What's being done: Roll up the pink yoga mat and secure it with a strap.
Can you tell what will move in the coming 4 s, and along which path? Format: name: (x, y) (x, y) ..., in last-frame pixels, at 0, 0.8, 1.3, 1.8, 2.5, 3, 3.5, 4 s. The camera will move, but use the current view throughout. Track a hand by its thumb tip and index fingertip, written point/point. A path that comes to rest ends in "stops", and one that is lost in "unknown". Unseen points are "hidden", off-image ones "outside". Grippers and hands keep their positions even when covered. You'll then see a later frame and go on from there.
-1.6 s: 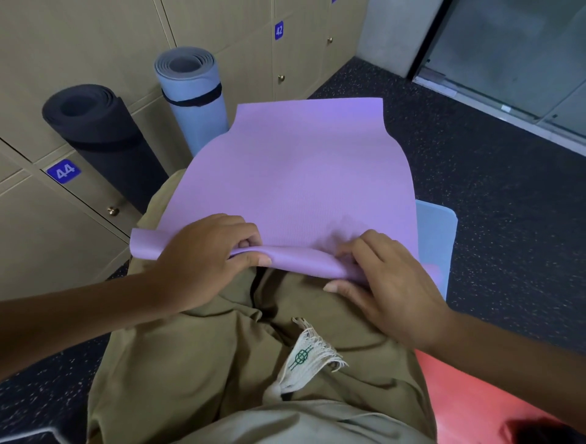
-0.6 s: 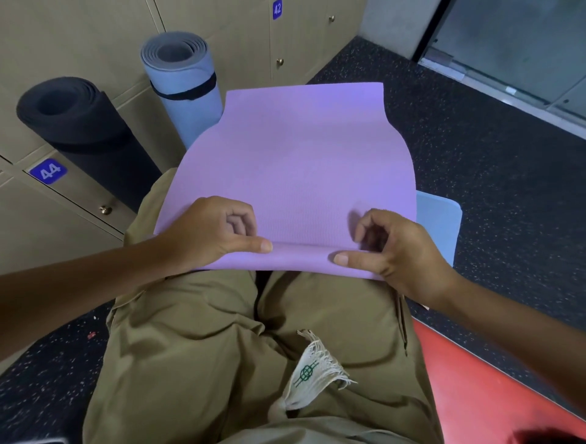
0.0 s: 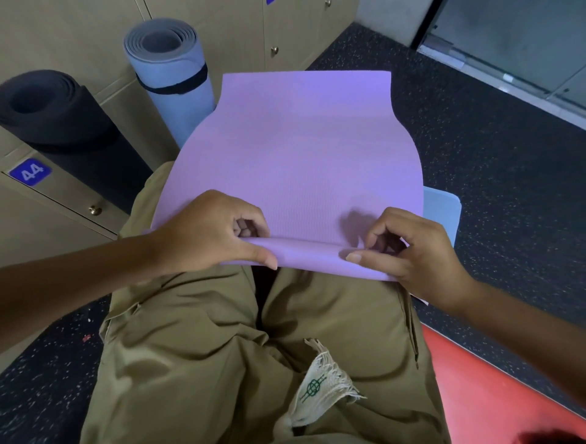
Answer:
pink yoga mat: (298, 179) (292, 176) (297, 170) (303, 156) (316, 143) (318, 140) (322, 135) (318, 134)
left hand: (279, 264)/(267, 244) (273, 237)/(254, 226) (278, 234)/(262, 227) (285, 215)/(270, 207) (296, 196)/(285, 199) (302, 207)/(286, 183) (306, 179)/(290, 181) (306, 180)/(294, 155)
right hand: (349, 254)/(371, 250) (344, 235)/(362, 234) (346, 229)/(361, 223) (350, 216)/(364, 217) (347, 213)/(359, 197) (353, 193)/(365, 192) (358, 184)/(365, 173) (354, 162)/(360, 172)

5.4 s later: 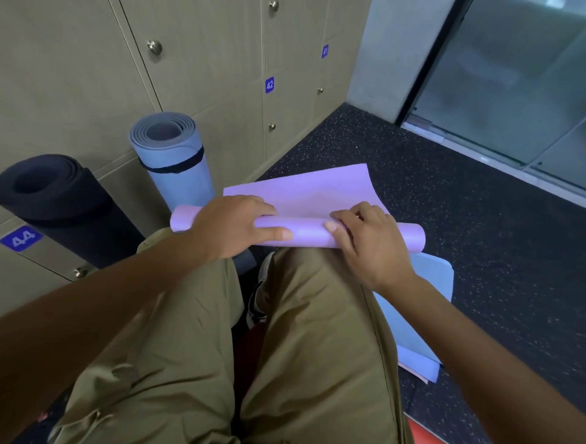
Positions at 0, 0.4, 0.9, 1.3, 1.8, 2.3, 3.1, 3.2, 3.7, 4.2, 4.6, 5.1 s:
pink yoga mat: (302, 218) (300, 213) (302, 207) (304, 210) (307, 202) (308, 182) (271, 199) (255, 230) (266, 289) (268, 288) (271, 275) (274, 267)
left hand: (289, 231)/(268, 229) (288, 216)/(263, 220) (298, 237)/(268, 193) (303, 227)/(267, 209) (311, 220)/(284, 181) (312, 186)/(278, 160) (274, 236)/(228, 179) (265, 279)/(223, 218) (257, 387)/(226, 319) (256, 369)/(229, 315) (261, 321)/(237, 300) (258, 294)/(236, 282)
right hand: (333, 221)/(335, 219) (332, 220)/(331, 216) (339, 203)/(333, 222) (337, 203)/(338, 211) (340, 183)/(340, 209) (342, 186)/(353, 181) (338, 236)/(367, 189) (330, 272)/(363, 221) (319, 380)/(338, 316) (312, 367)/(331, 320) (314, 342)/(316, 300) (307, 305)/(306, 281)

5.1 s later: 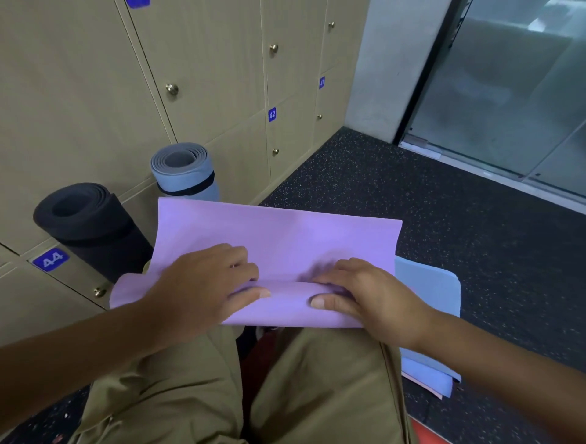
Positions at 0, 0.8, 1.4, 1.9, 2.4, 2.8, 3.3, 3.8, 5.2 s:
pink yoga mat: (279, 270) (275, 267) (273, 268) (268, 269) (270, 261) (275, 252) (272, 240) (280, 232) (297, 244)
left hand: (266, 293)/(246, 286) (282, 281)/(265, 263) (260, 257)/(230, 269) (263, 275)/(229, 265) (270, 236)/(235, 247) (260, 233)/(241, 236) (267, 204)/(236, 223) (290, 251)/(263, 219) (331, 252)/(307, 199)
right hand: (310, 302)/(309, 284) (332, 254)/(342, 272) (311, 248)/(326, 256) (310, 243)/(307, 250) (319, 235)/(328, 246) (310, 219)/(331, 244) (314, 222)/(326, 228) (311, 205)/(339, 228) (290, 160)/(294, 121)

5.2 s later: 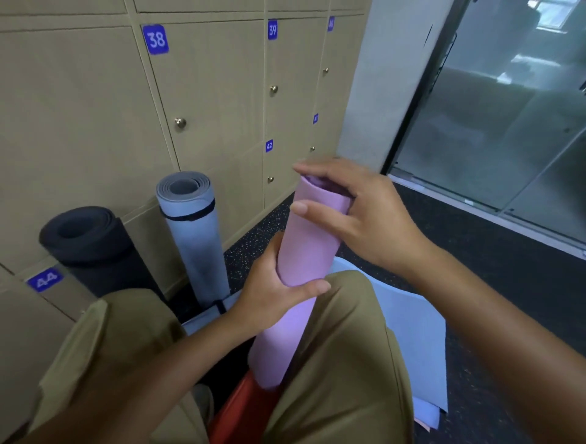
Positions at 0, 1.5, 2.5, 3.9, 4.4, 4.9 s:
pink yoga mat: (298, 275) (333, 308) (360, 317) (342, 315) (338, 316) (335, 314)
black elastic strap: hidden outside outside outside outside (539, 405)
left hand: (327, 282)/(306, 233) (425, 373)/(409, 325) (435, 372)/(406, 323) (427, 380)/(404, 328) (426, 379)/(405, 326) (430, 382)/(406, 323)
right hand: (296, 203)/(300, 169) (538, 399)/(521, 355) outside outside (527, 441)/(502, 397) (497, 399)/(495, 369)

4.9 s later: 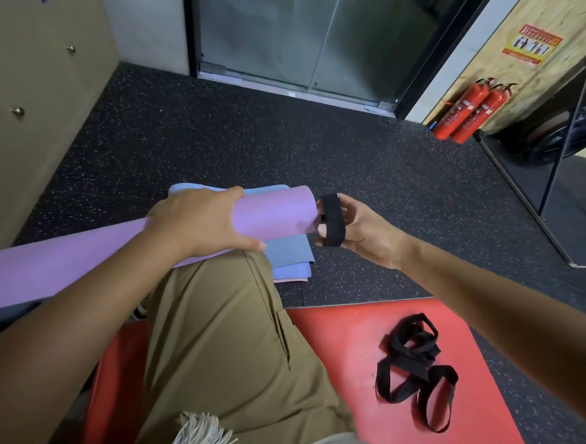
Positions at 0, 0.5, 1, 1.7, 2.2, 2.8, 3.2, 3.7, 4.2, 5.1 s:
pink yoga mat: (156, 240) (178, 211) (98, 164) hidden hidden outside outside outside outside outside
black elastic strap: (332, 220) (301, 144) hidden hidden hidden outside outside outside (30, 101) (11, 136)
left hand: (268, 250)/(238, 211) (263, 229)/(235, 193) (240, 207)/(215, 159) outside/(68, 129) (24, 118)/(89, 143) (45, 135)/(97, 150) (45, 125)/(76, 117) (111, 131)/(77, 110) (127, 146)/(72, 99) (53, 162)/(22, 146)
right hand: (317, 233)/(313, 212) (287, 195)/(284, 142) (231, 141)/(192, 51) (110, 214)/(34, 116) (116, 205)/(43, 126) (113, 172)/(45, 81) (63, 120)/(58, 66) (74, 107)/(72, 61) (78, 100)/(84, 49) (133, 115)/(138, 113)

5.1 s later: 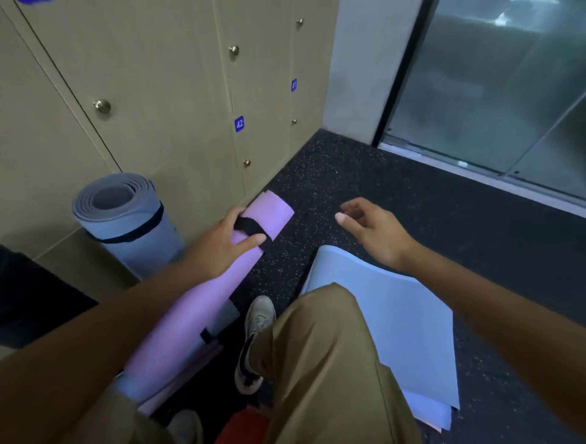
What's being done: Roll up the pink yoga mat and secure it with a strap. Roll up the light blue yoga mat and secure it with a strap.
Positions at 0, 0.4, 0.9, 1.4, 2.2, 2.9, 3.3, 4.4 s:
pink yoga mat: (209, 295) (196, 302) (200, 305) (206, 305) (197, 324) stops
black elastic strap: (250, 227) (225, 277) (227, 296) hidden hidden hidden hidden outside
light blue yoga mat: (398, 325) (398, 325) (398, 325) (398, 325) (403, 323) (457, 309) (558, 312) (392, 238)
left hand: (261, 236)/(247, 215) (234, 280)/(220, 263) (239, 292)/(224, 272) (242, 278)/(237, 266) (268, 259)/(264, 246) (391, 264)/(383, 248) (585, 326)/(554, 299) (528, 164)/(473, 191)
right hand: (339, 215)/(341, 209) (316, 261)/(319, 257) (305, 285)/(308, 281) (301, 309)/(303, 297) (339, 294)/(338, 284) (528, 258)/(533, 273) outside outside

